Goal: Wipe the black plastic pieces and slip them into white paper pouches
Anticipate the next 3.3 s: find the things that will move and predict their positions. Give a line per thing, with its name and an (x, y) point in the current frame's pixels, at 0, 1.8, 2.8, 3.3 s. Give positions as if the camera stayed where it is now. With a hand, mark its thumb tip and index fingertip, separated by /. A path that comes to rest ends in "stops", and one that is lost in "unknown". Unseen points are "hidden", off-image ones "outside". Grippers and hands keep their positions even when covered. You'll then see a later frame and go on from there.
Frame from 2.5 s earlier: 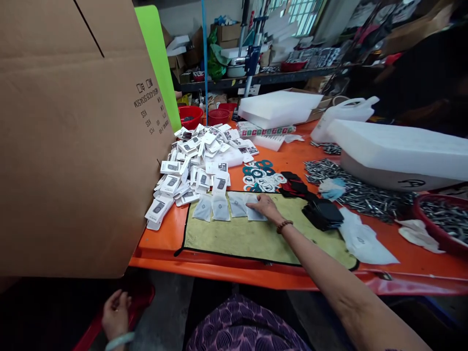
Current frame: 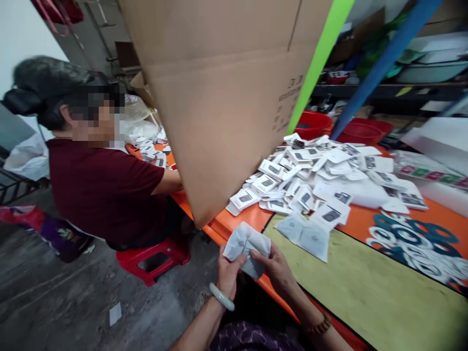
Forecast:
bunch of filled white paper pouches: (304, 234) (303, 231) (318, 249) (263, 258)
left hand: (245, 253)/(237, 244) (215, 238)/(210, 243) (323, 240)/(305, 235) (270, 264)/(256, 249)
right hand: (250, 249)/(251, 238) (324, 229)/(329, 233) (346, 251)/(343, 255) (287, 252)/(290, 256)

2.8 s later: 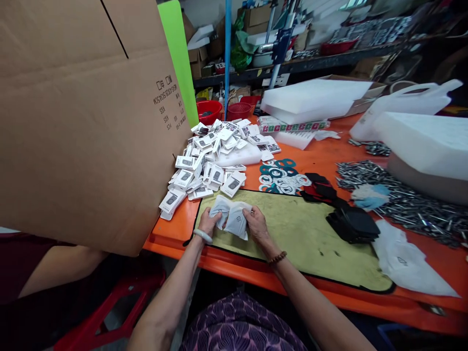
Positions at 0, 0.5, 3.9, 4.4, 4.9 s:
bunch of filled white paper pouches: (230, 216) (196, 250) hidden hidden hidden
stack of black plastic pieces: (353, 224) (353, 224) (362, 222) (351, 230) (314, 252)
left hand: (225, 211)/(218, 212) (194, 256)/(187, 246) unknown
right hand: (242, 209)/(244, 212) (207, 235)/(213, 236) (351, 237)/(372, 219) (343, 246)/(360, 224) (325, 278)/(315, 243)

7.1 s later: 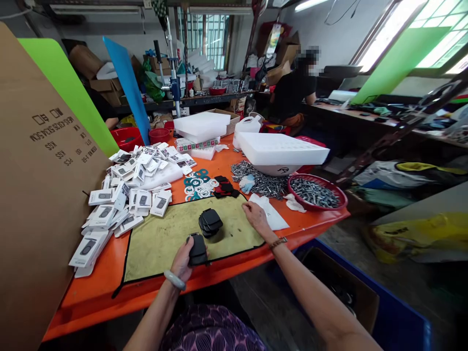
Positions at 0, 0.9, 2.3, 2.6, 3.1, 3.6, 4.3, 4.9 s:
blue and white wiping cloth: (247, 183) (198, 227) (226, 244) (228, 238) (230, 231) (197, 235) (208, 258) (218, 226)
black plastic piece: (197, 249) (189, 247) (145, 253) stops
black plastic piece: hidden hidden hidden hidden (215, 212) (181, 257) (161, 253) (162, 252)
left hand: (195, 235)/(200, 239) (176, 238)/(192, 236) (154, 244)/(151, 239) (158, 243)/(156, 234) (191, 233)/(188, 225) (184, 246)/(189, 251) (164, 253)/(159, 244) (199, 242)/(196, 224)
right hand: (243, 206)/(240, 207) (203, 230)/(196, 224) (211, 225)/(219, 231) (204, 223)/(215, 215) (218, 213)/(224, 213) (188, 237)/(187, 236) (199, 243)/(201, 246) (203, 222)/(213, 214)

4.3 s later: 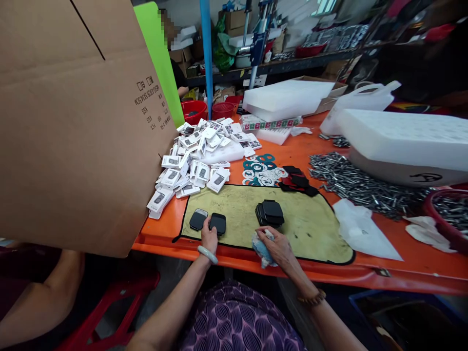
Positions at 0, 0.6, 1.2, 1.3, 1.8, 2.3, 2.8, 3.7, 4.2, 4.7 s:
blue and white wiping cloth: (263, 248) (280, 219) (305, 235) (308, 241) (276, 240) (264, 251) (241, 223) (297, 231) (298, 242) (293, 233)
black plastic piece: hidden hidden (305, 215) (295, 225) (272, 228) (253, 231) (238, 227) stops
black plastic piece: hidden hidden hidden hidden hidden hidden hidden (302, 208) (274, 245) (250, 226)
left hand: (217, 226)/(212, 216) (257, 229)/(255, 210) (270, 227)/(273, 219) (271, 226)/(271, 219) (264, 241)/(258, 242) (244, 237)/(240, 233) (220, 234)/(223, 220) (260, 230)/(268, 215) (270, 248)/(260, 243) (252, 232)/(242, 230)
right hand: (258, 230)/(258, 234) (263, 210)/(276, 206) (293, 217)/(300, 212) (288, 229)/(288, 221) (254, 225)/(250, 224) (254, 229)/(254, 224) (242, 223)/(239, 215) (290, 209)/(303, 208) (277, 225)/(277, 224) unknown

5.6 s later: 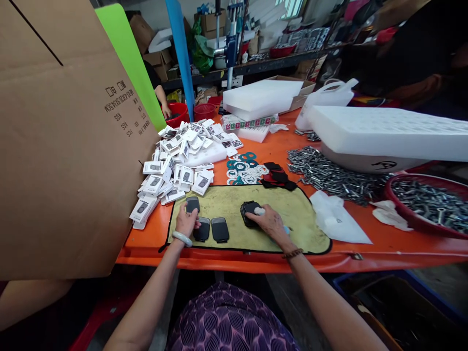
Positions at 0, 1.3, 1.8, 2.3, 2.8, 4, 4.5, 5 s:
stack of black plastic pieces: (251, 214) (251, 214) (251, 214) (251, 214) (251, 214) (247, 216) (249, 221) (251, 234)
blue and white wiping cloth: (269, 218) (263, 235) (267, 235) (263, 231) (274, 231) (262, 232) (259, 227) (262, 245)
black plastic piece: hidden (217, 208) (209, 203) stops
black plastic piece: hidden hidden hidden hidden (271, 210) (221, 199) stops
left hand: (200, 210)/(191, 203) (219, 211)/(213, 212) (212, 210)/(207, 203) (206, 211)/(206, 201) (242, 214)/(240, 205) (228, 203)/(221, 202) (235, 213)/(243, 226) (251, 231)/(244, 219)
right hand: (249, 212)/(259, 210) (261, 219)/(261, 226) (265, 218)/(267, 222) (245, 211)/(256, 209) (268, 210)/(274, 205) (251, 220)/(256, 214) (246, 228)/(251, 215) unknown

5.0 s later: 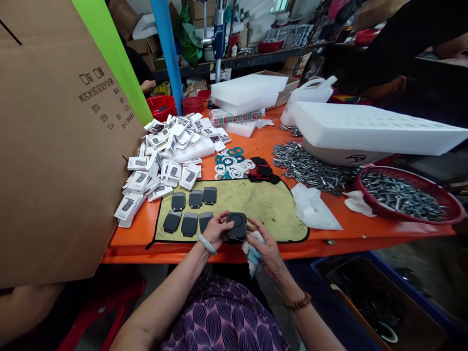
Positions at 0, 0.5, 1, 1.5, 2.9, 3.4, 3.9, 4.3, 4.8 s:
stack of black plastic pieces: (235, 226) (236, 229) (242, 236) (252, 233) (256, 221) (273, 207) stops
blue and white wiping cloth: (246, 236) (250, 258) (254, 265) (258, 257) (261, 247) (286, 228) (253, 222) (246, 246) (249, 240)
black plastic piece: hidden hidden hidden hidden (246, 233) (232, 236) (247, 250) (233, 227) (223, 226)
left hand: (236, 223)/(229, 213) (239, 222)/(232, 215) (240, 218)/(246, 225) unknown

